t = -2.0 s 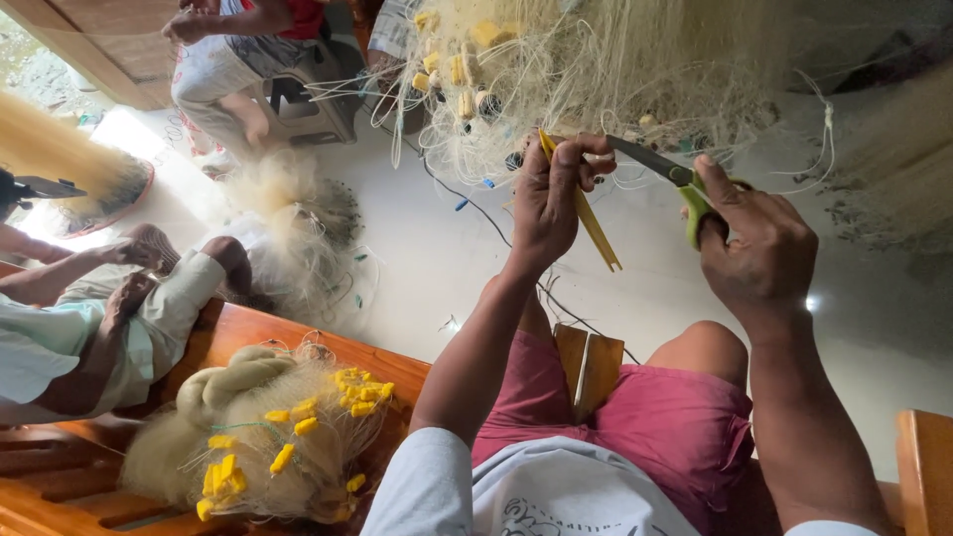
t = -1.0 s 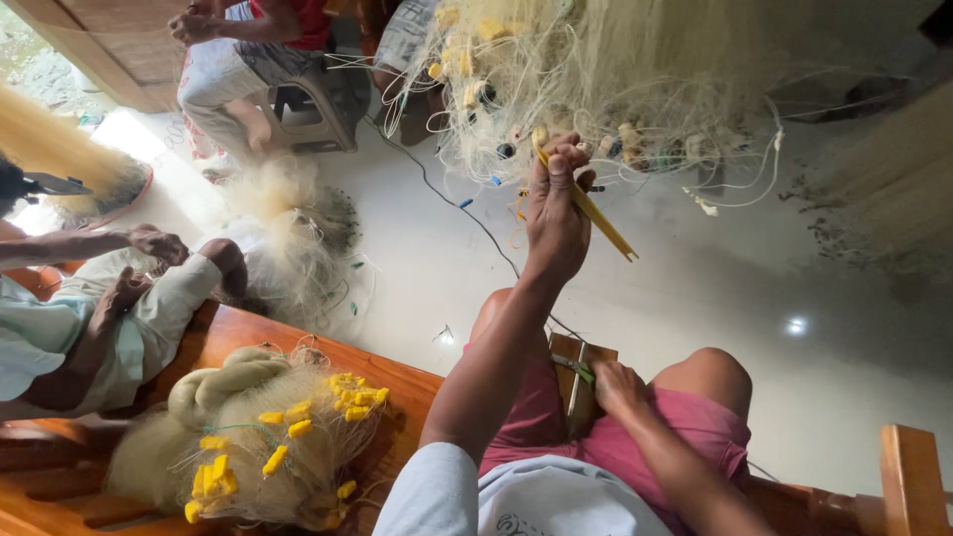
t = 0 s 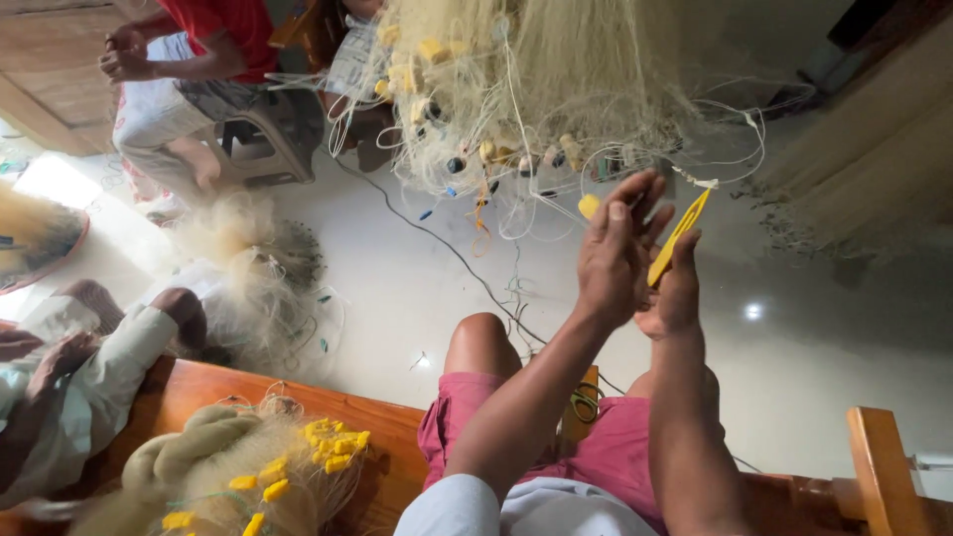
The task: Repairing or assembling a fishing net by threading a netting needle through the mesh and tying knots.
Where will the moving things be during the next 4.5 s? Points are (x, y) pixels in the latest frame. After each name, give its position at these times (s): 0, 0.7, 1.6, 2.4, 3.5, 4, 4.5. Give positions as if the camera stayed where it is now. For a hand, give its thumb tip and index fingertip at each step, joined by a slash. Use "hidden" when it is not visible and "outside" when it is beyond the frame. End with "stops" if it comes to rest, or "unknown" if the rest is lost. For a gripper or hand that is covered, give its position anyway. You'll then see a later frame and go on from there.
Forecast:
yellow netting needle: (679, 235) outside (921, 261) (840, 227) outside outside outside
beige and grey net float: hidden hidden hidden (699, 61) (747, 65) (725, 45) (847, 161)
pale nylon fishing net with float line: (536, 82) (567, 69) (595, 93) (570, 94) (582, 87) (625, 95) (574, 98)
left hand: (616, 208)/(637, 180) (519, 153)/(526, 143) (601, 234)/(604, 225) (779, 163)/(783, 144) (752, 147)/(694, 83) (612, 62)/(630, 64) (231, 60)/outside
right hand: (706, 234)/(666, 235) (947, 221)/(931, 209) (896, 221)/(870, 214) (769, 189)/(807, 148) (921, 173)/(924, 152) (948, 44)/(926, 42) outside

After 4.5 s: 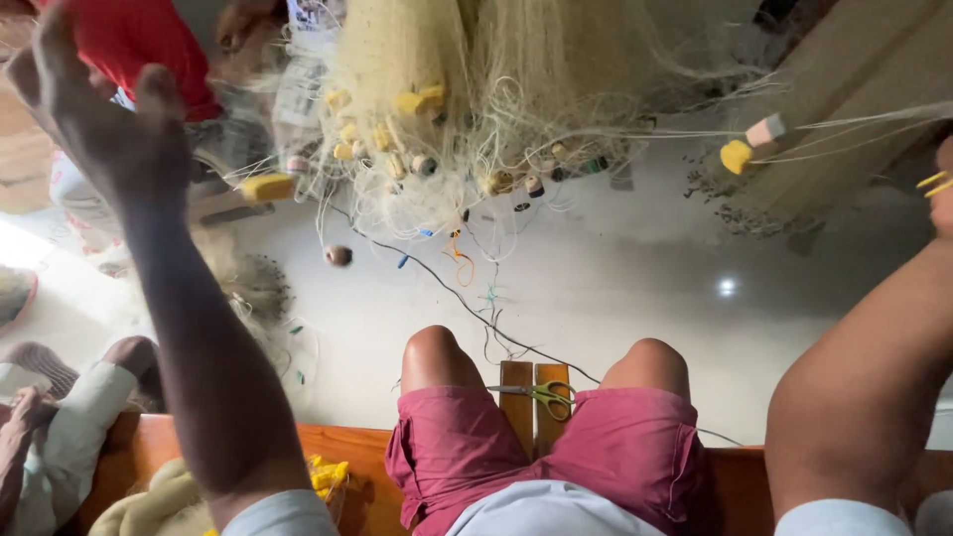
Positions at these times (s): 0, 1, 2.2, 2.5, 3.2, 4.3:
yellow netting needle: (937, 185) (860, 192) (617, 283) (637, 272) (660, 232) (598, 265)
beige and grey net float: (765, 131) (637, 229) (569, 295) (548, 271) (531, 277) (507, 317)
pale nylon fishing net with float line: (491, 97) (499, 104) (498, 129) (485, 123) (474, 127) (474, 151)
left hand: (143, 93)/(76, 4) (601, 241)/(585, 235) (555, 307)/(541, 286) (526, 290)/(505, 260) (525, 273)/(521, 265) (532, 328)/(504, 316)
right hand: outside (810, 178)/(800, 187) (646, 299)/(568, 279) (592, 270)/(583, 270) (634, 229)/(622, 226) (575, 265)/(564, 274)

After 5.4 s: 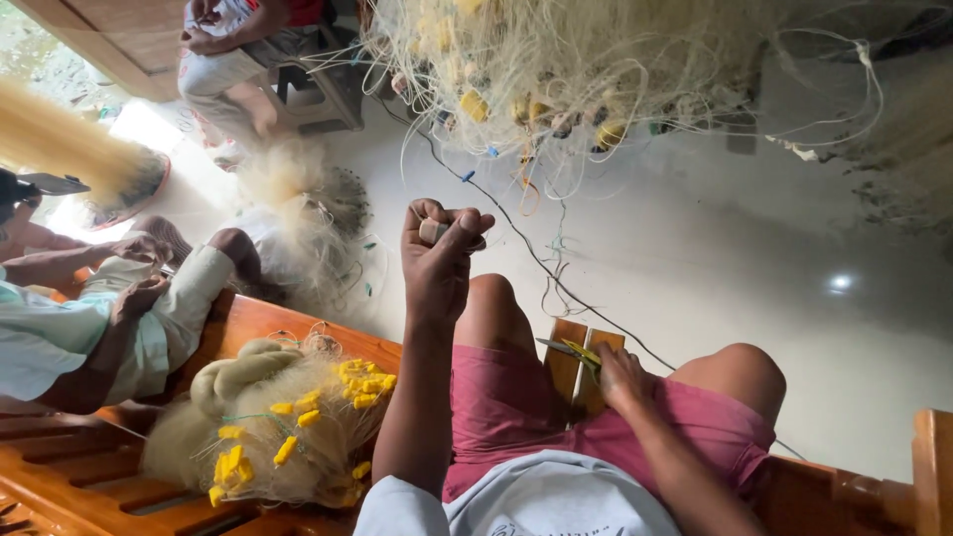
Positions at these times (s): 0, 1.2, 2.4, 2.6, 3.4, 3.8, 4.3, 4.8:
green-handled scissors: (581, 354) (594, 319) (615, 316) (627, 309) (603, 290) (615, 295) (617, 298) (630, 293)
yellow netting needle: (587, 354) (649, 346) (659, 337) (673, 339) (638, 332) (644, 340) (645, 345) (660, 344)
beige and grey net float: (433, 231) (523, 256) (514, 232) (521, 230) (528, 246) (533, 254) (540, 266) (533, 259)
pale nylon fishing net with float line: (566, 67) (526, 89) (539, 79) (535, 74) (541, 91) (536, 101) (531, 104) (523, 96)
left hand: (472, 216)/(440, 218) (554, 247)/(528, 240) (523, 230)/(518, 222) (521, 233)/(522, 220) (524, 261)/(521, 236) (531, 272)/(526, 254) (537, 281)/(535, 265) (532, 273)/(528, 255)
right hand: (610, 372)/(597, 351) (619, 364)/(598, 352) (618, 373)/(610, 312) (634, 363)/(637, 299) (656, 343)/(629, 279) (667, 349)/(643, 280) (675, 353)/(646, 283) (680, 346)/(658, 282)

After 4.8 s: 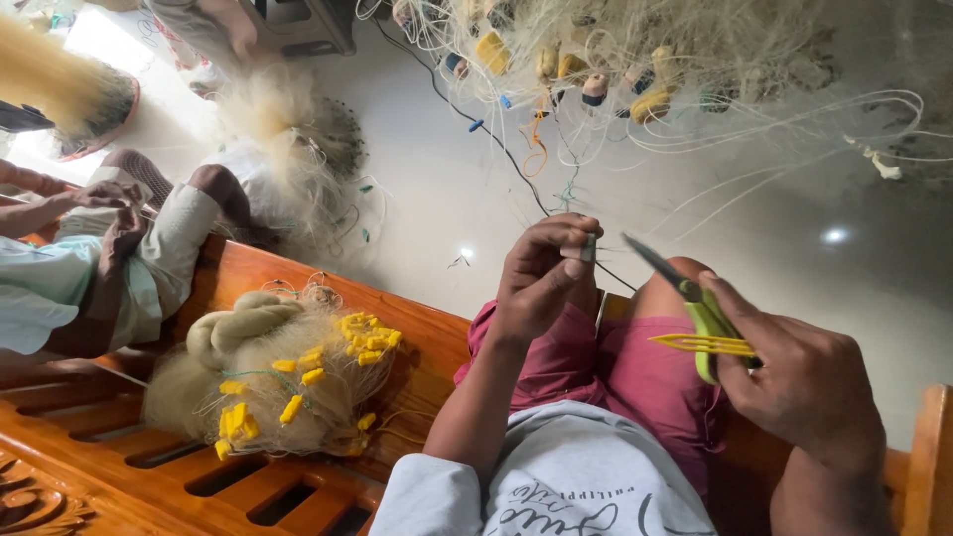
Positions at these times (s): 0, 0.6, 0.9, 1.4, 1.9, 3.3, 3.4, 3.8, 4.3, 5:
green-handled scissors: (691, 295) (702, 258) (691, 255) (692, 262) (695, 266) (597, 394) stops
yellow netting needle: (709, 344) (710, 271) (697, 268) (700, 277) (708, 285) (689, 286) (714, 281) (947, 297) outside outside
beige and grey net float: (581, 249) (587, 245) (603, 252) (613, 265) (620, 274) (673, 253) (687, 256) (621, 241) (620, 251) (609, 234)
pale nylon fishing net with float line: (588, 45) (602, 33) (608, 23) (628, 34) (643, 37) outside outside outside outside (631, 4)
left hand: (577, 264)/(576, 244) (582, 258)/(595, 224) (597, 266)/(611, 226) (608, 279)/(621, 242) (616, 286)/(631, 255) (670, 353)/(678, 239) (688, 345)/(692, 234) (646, 279)/(628, 227) (645, 287)/(624, 242) (637, 271)/(616, 224)
right hand: (729, 347)/(716, 277) (704, 282)/(730, 233) (710, 276)/(719, 231) (714, 288)/(725, 239) (718, 294)/(725, 248) (686, 304)/(678, 275) (699, 296)/(696, 275) outside/(942, 283) outside outside

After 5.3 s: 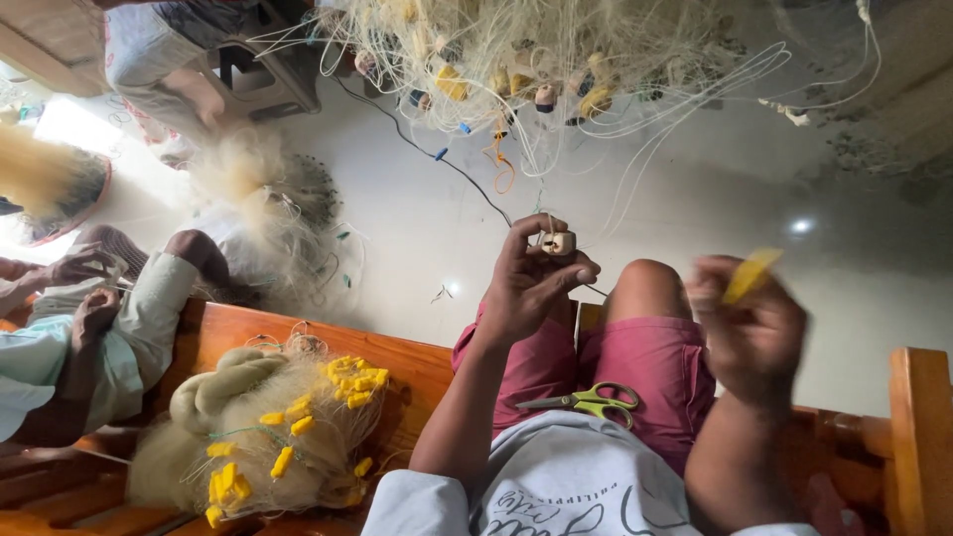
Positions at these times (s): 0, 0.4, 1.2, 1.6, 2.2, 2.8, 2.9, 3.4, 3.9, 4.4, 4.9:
yellow netting needle: (748, 277) (636, 276) (626, 229) (636, 245) (649, 243) (659, 256) (664, 260) (661, 273) (656, 278) (661, 272) (652, 275)
beige and grey net float: (558, 243) (553, 249) (560, 268) (586, 270) (558, 252) (563, 261) (565, 264) (564, 273) (563, 279) stops
pale nylon fishing net with float line: (529, 52) (525, 53) (523, 59) (520, 64) (531, 59) (531, 68) (535, 71) (545, 85) (544, 86) (538, 76) (530, 77)
left hand: (587, 276)/(562, 231) (584, 283)/(560, 232) (568, 271)/(573, 251) (580, 276)/(584, 257) (585, 248)/(568, 243) (595, 255)/(570, 252) (598, 260)/(570, 256) (599, 268)/(569, 263) (598, 271)/(566, 268) (595, 266)/(564, 265) (587, 264)/(555, 264)
right hand: (700, 288)/(704, 266) (600, 278)/(604, 271) (592, 231)/(589, 229) (602, 241)/(602, 233) (609, 237)/(609, 234) (614, 247)/(613, 246) (617, 250)/(616, 249) (611, 260)/(615, 259) (608, 265)/(611, 262) (612, 260)/(615, 257) (601, 264)/(606, 261)

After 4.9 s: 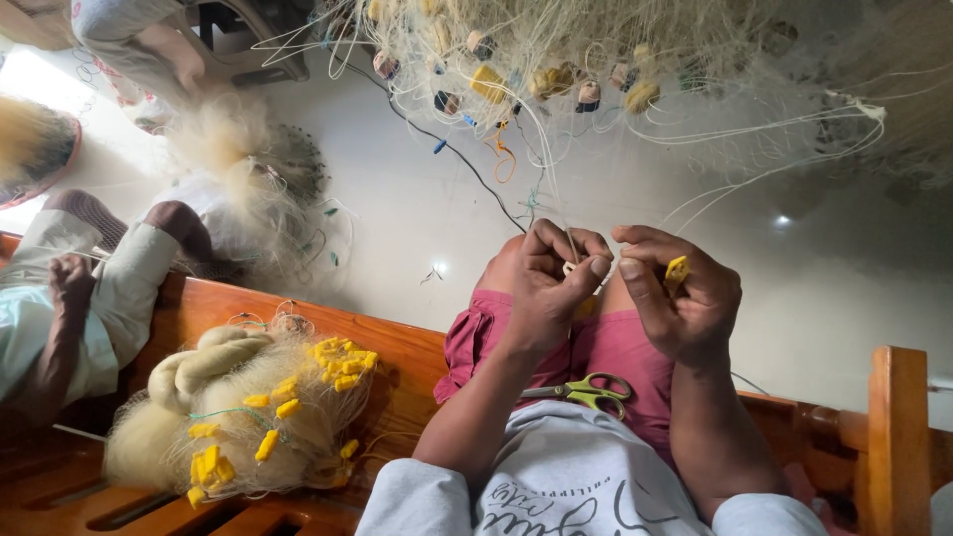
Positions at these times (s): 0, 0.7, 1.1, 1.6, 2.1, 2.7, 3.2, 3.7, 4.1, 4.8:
yellow netting needle: (676, 274) (624, 265) (620, 248) (595, 384) (629, 255) (718, 355) (648, 276) (679, 272) (684, 363) (667, 291)
left hand: (605, 259)/(571, 257) (597, 263)/(561, 266) (612, 267)/(573, 267) (607, 242)/(570, 249) (610, 243)/(569, 246) (612, 250)/(577, 252) (610, 253)/(575, 257) (595, 245)/(564, 248) (578, 241)/(554, 243) (551, 209)/(532, 231)
right hand: (621, 259)/(627, 256) (646, 269)/(636, 259) (648, 264)/(641, 227) (591, 380)/(577, 391) (646, 267)/(642, 252) (699, 343)/(707, 349) (624, 283)/(603, 308) (654, 265)/(639, 301) (699, 377)/(635, 355) (710, 271)/(690, 269)

